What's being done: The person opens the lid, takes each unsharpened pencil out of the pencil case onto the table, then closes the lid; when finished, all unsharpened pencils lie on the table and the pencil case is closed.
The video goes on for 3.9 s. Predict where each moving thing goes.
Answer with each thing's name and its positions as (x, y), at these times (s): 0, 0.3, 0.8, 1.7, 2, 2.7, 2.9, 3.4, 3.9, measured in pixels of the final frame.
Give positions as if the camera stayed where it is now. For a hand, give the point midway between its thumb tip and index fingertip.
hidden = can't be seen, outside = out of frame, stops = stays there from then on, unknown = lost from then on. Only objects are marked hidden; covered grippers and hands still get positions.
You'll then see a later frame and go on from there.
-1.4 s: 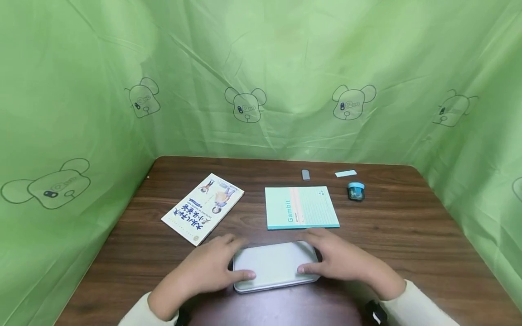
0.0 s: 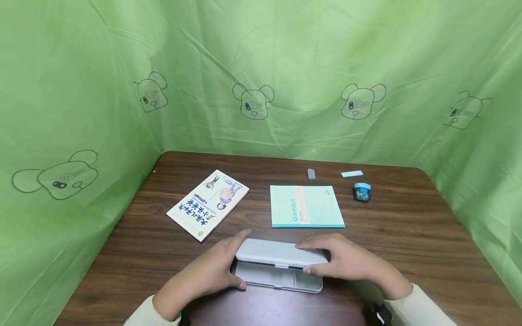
white plastic pencil case: (279, 265) (281, 263) (282, 251) (282, 249) stops
right hand: (300, 262) (305, 247) (304, 223) (299, 212) (299, 211) (305, 209) (307, 217) (294, 257) (293, 259)

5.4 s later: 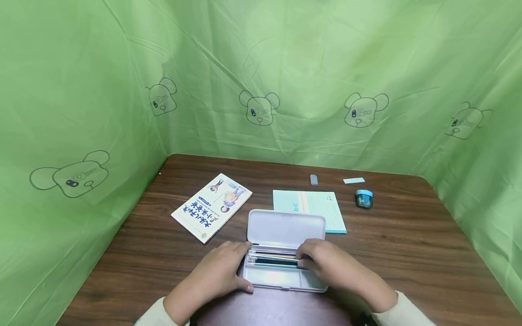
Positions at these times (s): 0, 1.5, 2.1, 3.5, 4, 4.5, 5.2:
teal unsharpened pencil: (281, 261) (376, 263) (376, 263) (375, 268) stops
teal unsharpened pencil: hidden hidden hidden hidden (279, 263) (282, 261) (343, 259)
right hand: (298, 265) (387, 275) (386, 275) (294, 271) (293, 275) (299, 271) (355, 270)

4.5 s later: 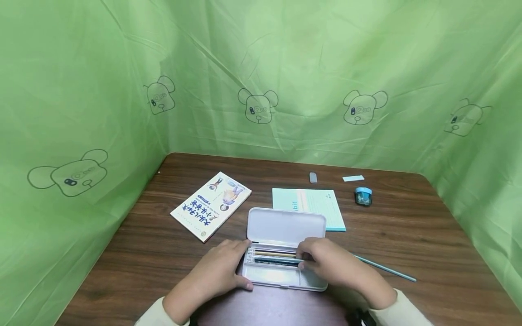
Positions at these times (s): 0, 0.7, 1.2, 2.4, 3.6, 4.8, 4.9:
teal unsharpened pencil: (281, 259) (342, 256) (372, 255) stops
right hand: (298, 268) (354, 267) (384, 267) (384, 262) (290, 265) (289, 272) (290, 272)

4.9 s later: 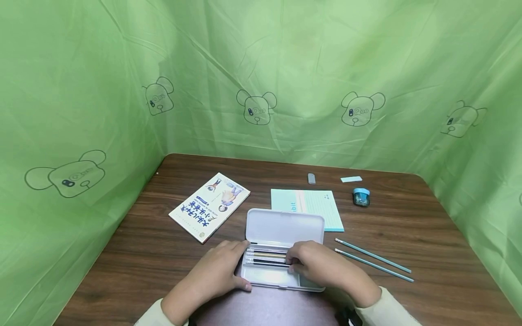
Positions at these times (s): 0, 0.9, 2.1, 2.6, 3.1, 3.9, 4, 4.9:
dark striped unsharpened pencil: (276, 262) (371, 255) (379, 251) stops
right hand: (289, 272) (374, 264) (382, 256) (382, 256) (365, 250) (300, 269) (300, 270) (300, 274)

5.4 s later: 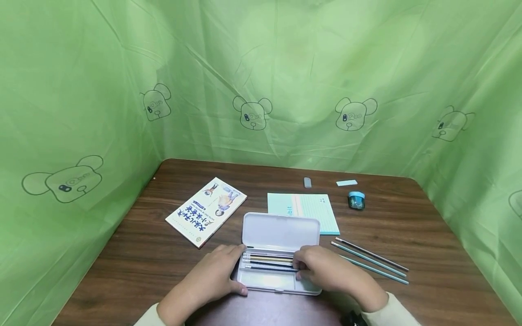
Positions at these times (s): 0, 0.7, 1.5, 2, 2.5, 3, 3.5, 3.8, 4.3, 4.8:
dark blue unsharpened pencil: (279, 264) (306, 269) (367, 268) stops
right hand: (296, 278) (322, 279) (384, 274) (383, 273) (383, 275) (383, 274) (375, 268) (337, 265) (291, 276) (293, 275)

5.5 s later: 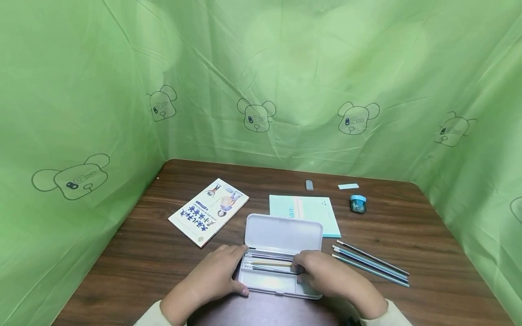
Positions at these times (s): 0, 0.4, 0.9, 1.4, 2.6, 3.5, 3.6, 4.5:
dark gray unsharpened pencil: (277, 271) (283, 270) (313, 269) (361, 275) (369, 276) (357, 272) stops
right hand: (295, 281) (298, 278) (329, 280) (379, 290) (383, 288) (347, 271) (331, 267) (293, 278)

